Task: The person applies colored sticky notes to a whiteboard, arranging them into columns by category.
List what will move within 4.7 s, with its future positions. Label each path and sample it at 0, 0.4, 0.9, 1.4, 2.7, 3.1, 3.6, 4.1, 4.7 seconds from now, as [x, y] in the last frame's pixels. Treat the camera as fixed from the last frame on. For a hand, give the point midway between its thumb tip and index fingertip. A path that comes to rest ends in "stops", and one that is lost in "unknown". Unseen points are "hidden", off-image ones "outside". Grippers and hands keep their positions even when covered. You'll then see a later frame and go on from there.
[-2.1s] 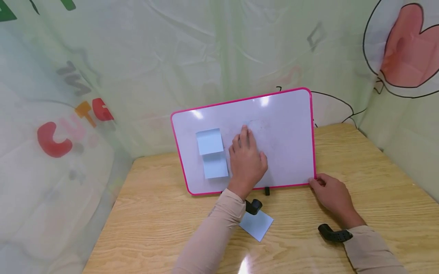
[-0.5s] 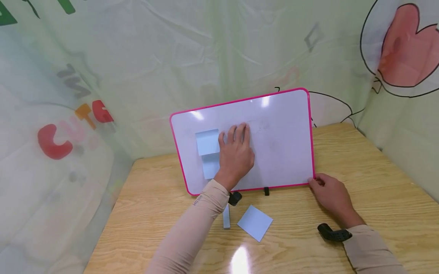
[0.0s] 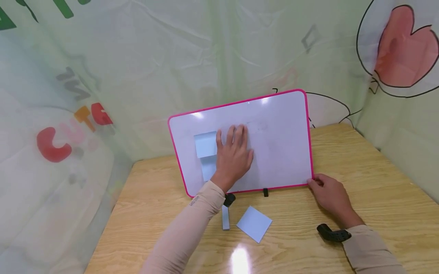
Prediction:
left hand: [259, 138] [257, 139] [252, 142] [254, 144] [254, 134] [249, 136] [249, 158] [238, 189] [236, 214]

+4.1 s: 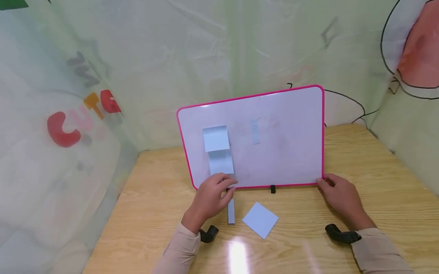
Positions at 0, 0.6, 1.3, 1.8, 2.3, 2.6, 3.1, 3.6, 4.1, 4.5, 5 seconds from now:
narrow blue sticky note strip: hidden hidden [231, 207] [230, 208] [227, 207] [227, 207] [225, 205] [222, 204] [220, 202] [219, 201] [214, 195]
left hand: [246, 186] [243, 210] [241, 213] [238, 205] [234, 199] [232, 198] [231, 196] [228, 195] [223, 192] [222, 192] [219, 190]
right hand: [327, 180] [328, 179] [328, 178] [334, 177] [292, 190] [270, 203] [246, 215] [244, 218] stops

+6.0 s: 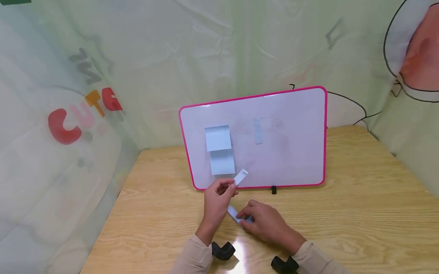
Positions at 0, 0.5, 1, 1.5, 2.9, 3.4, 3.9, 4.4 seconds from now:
narrow blue sticky note pad: [234, 215] [234, 215] [238, 218] hidden hidden [228, 208] stops
narrow blue sticky note strip: [240, 177] [247, 159] [255, 154] [258, 155] [259, 153] [261, 156] stops
left hand: [246, 182] [255, 164] [263, 159] [265, 157] [269, 156] [269, 157] stops
right hand: [249, 219] [250, 220] [257, 222] [261, 211] [273, 161] [273, 156] stops

